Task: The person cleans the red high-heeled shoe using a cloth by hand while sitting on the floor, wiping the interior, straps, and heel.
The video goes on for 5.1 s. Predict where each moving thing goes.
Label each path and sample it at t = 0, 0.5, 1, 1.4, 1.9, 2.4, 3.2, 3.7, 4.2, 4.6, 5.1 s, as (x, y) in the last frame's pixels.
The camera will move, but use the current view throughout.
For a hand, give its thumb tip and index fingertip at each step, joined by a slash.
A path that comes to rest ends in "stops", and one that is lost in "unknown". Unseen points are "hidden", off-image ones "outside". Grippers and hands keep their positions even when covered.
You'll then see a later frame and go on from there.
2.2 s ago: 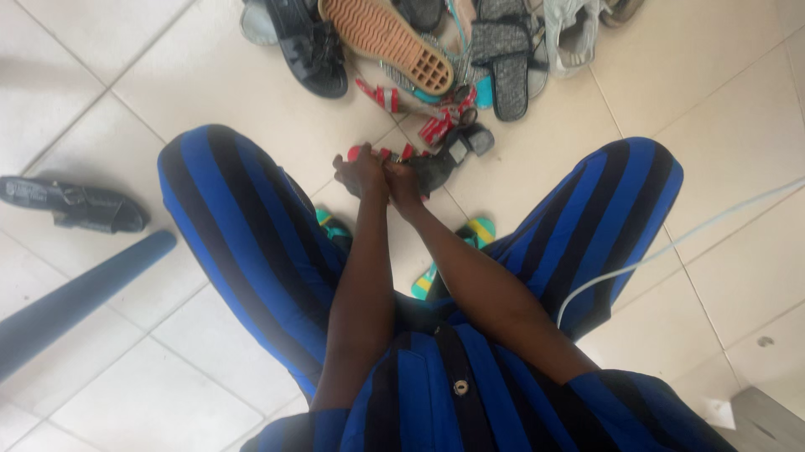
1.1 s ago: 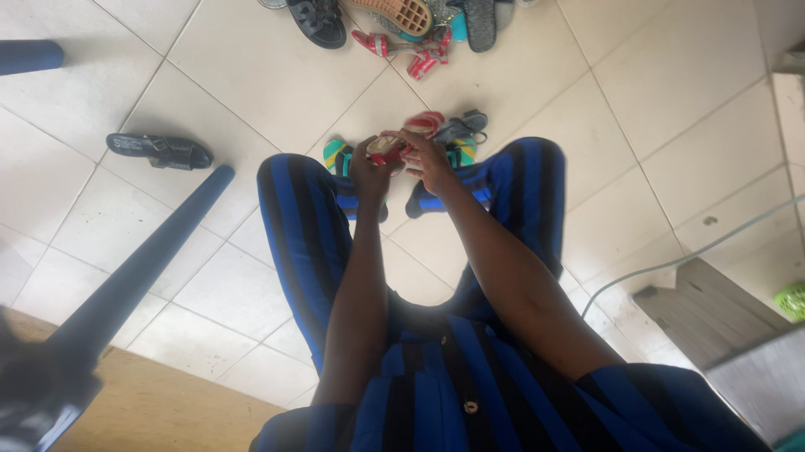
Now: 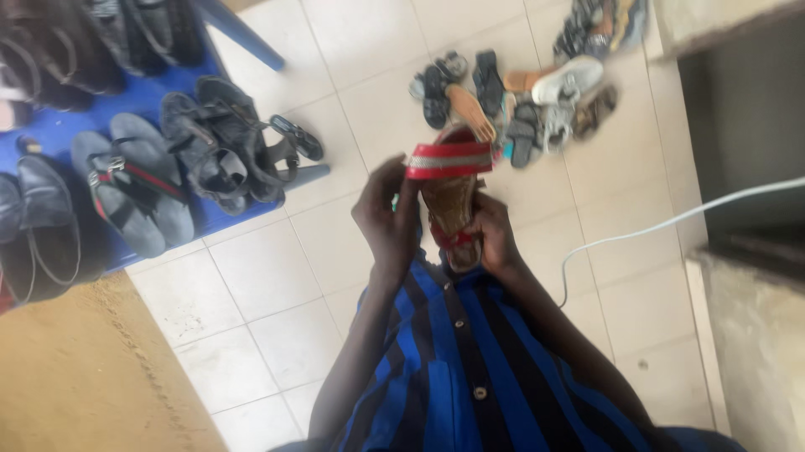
red high-heeled sandal with silver-striped strap: (452, 195) (363, 326) (265, 450) outside outside outside outside outside outside outside outside
left hand: (412, 177)/(402, 159) (306, 333)/(302, 321) outside outside outside outside outside outside outside outside outside
right hand: (471, 228)/(450, 203) (399, 340)/(369, 319) (325, 434)/(298, 418) outside outside (269, 432)/(248, 429) (81, 433)/(56, 417) outside (3, 364)/(21, 336) (22, 339)/(18, 345) outside

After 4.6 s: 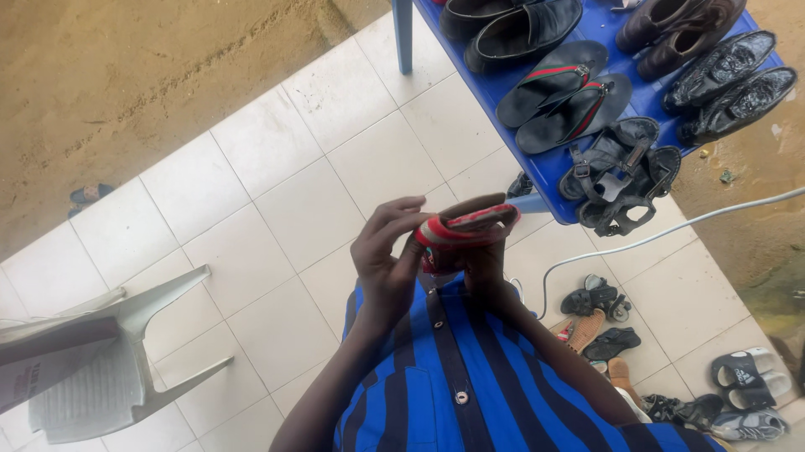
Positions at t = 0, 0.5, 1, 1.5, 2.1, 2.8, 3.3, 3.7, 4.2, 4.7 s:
red high-heeled sandal with silver-striped strap: (462, 235) (441, 172) (402, 79) outside outside outside outside outside outside outside
left hand: (432, 231)/(431, 217) (406, 166)/(406, 159) (374, 57)/(368, 20) (387, 16)/outside outside outside outside outside outside outside
right hand: (460, 246)/(452, 243) (440, 202)/(432, 194) (406, 123)/(397, 122) (388, 35)/(386, 28) outside outside outside outside outside outside

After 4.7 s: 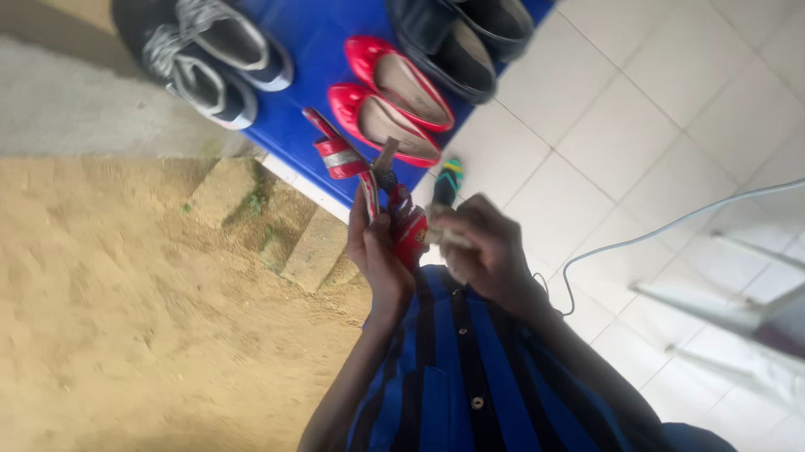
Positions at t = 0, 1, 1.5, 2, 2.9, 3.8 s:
red high-heeled sandal with silver-striped strap: (371, 186) (432, 159) (420, 161) (419, 173) (401, 173) (396, 179)
beige cloth: (445, 231) (455, 223) (458, 222) (467, 219) (449, 220) (451, 239)
left hand: (380, 222)/(369, 181) (441, 212)/(426, 151) (433, 218)/(415, 164) (433, 221)/(418, 169) (409, 207)/(410, 172) (394, 208)/(413, 180)
right hand: (449, 255)/(433, 228) (482, 262)/(470, 246) (479, 276)/(471, 263) (506, 260)/(493, 236) (477, 266)/(463, 253) (469, 253)/(461, 237)

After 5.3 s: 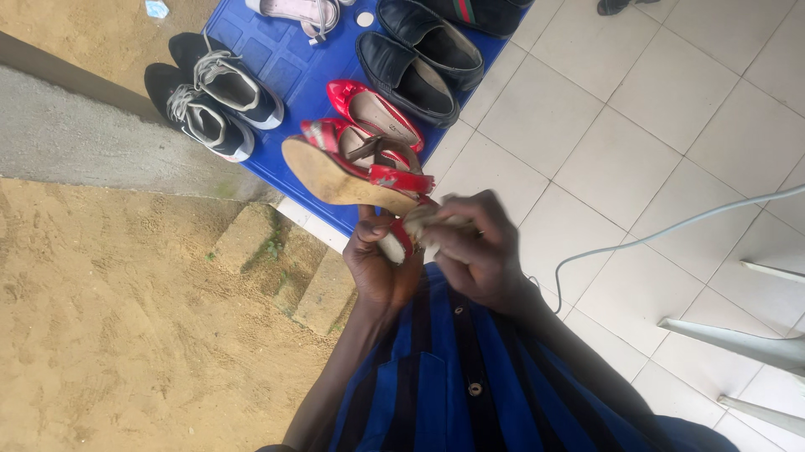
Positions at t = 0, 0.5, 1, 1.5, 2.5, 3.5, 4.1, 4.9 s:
red high-heeled sandal with silver-striped strap: (365, 188) (374, 186) (364, 191) (363, 193) (460, 183) (428, 172) (451, 176) (451, 179)
beige cloth: (434, 226) (441, 236) (444, 242) (440, 243) hidden (442, 242) (456, 241) (453, 253)
left hand: (379, 229)/(384, 173) (377, 234)/(390, 160) (386, 236)/(381, 169) (377, 208)/(390, 187) (455, 212)/(439, 198) (414, 189)/(423, 198) (429, 199)/(437, 198) (436, 200)/(436, 218)
right hand: (436, 246)/(422, 241) (442, 267)/(434, 249) (445, 255)/(438, 234) (446, 257)/(429, 230) (451, 253)/(441, 243) (457, 241)/(437, 217) (448, 249)/(443, 227) (443, 246)/(444, 229)

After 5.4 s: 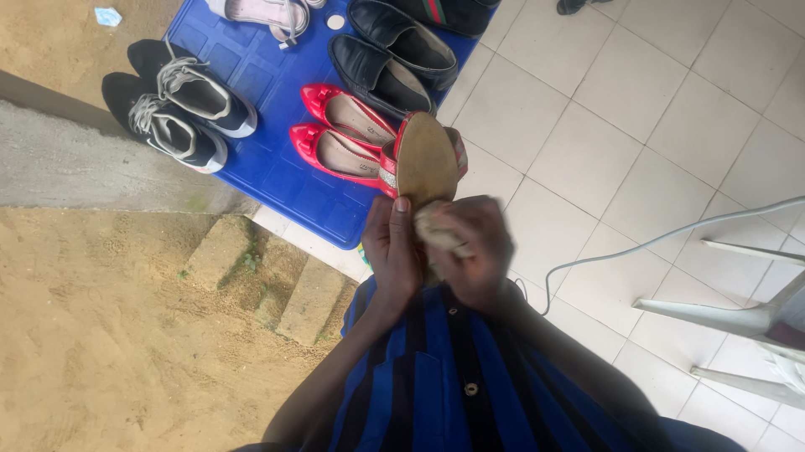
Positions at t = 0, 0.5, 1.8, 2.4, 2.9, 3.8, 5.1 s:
red high-heeled sandal with silver-striped strap: (424, 178) (419, 181) (415, 189) (421, 189) (420, 193) (432, 218) (401, 211)
beige cloth: (439, 234) (447, 219) (439, 215) (436, 204) (433, 211) (471, 212) (471, 244)
left hand: (398, 197)/(411, 224) (400, 208)/(410, 221) (375, 191)/(393, 203) (387, 196)/(404, 195) (402, 195)/(396, 170) (438, 240)/(420, 198) (415, 234)/(410, 220)
right hand: (438, 220)/(452, 200) (431, 219)/(439, 197) (416, 230)/(445, 186) (424, 221)/(417, 207) (435, 232)/(424, 213) (460, 212)/(471, 192) (484, 248)/(463, 229)

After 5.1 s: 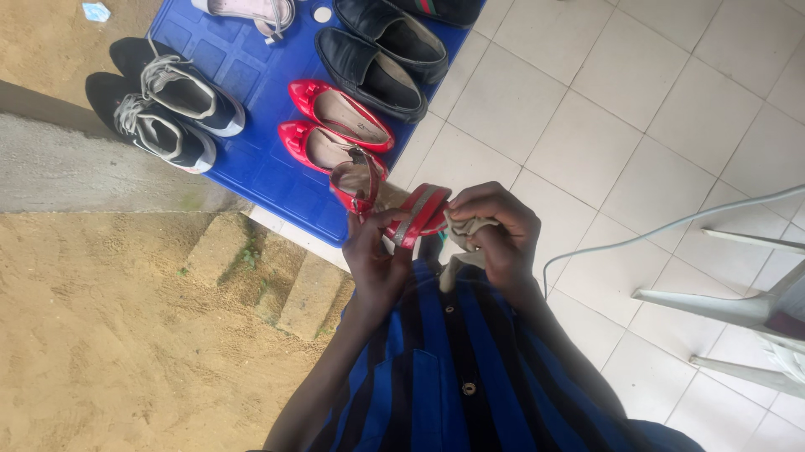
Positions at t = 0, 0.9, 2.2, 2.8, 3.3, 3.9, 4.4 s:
red high-heeled sandal with silver-striped strap: (392, 207) (377, 201) (430, 201) (409, 207) (443, 182) stops
beige cloth: (464, 239) (445, 257) (414, 252) (437, 251) (449, 232) (448, 229) (417, 233)
left hand: (408, 230)/(402, 216) (387, 228)/(365, 188) (351, 209)/(357, 222) (346, 211)/(340, 223) (386, 203)/(412, 199) (401, 203)/(413, 203) (372, 202)/(401, 225)
right hand: (479, 243)/(456, 224) (458, 257)/(431, 238) (399, 272)/(384, 256) (431, 244)/(424, 215) (445, 227)/(439, 207) (438, 234)/(435, 210) (419, 235)/(426, 200)

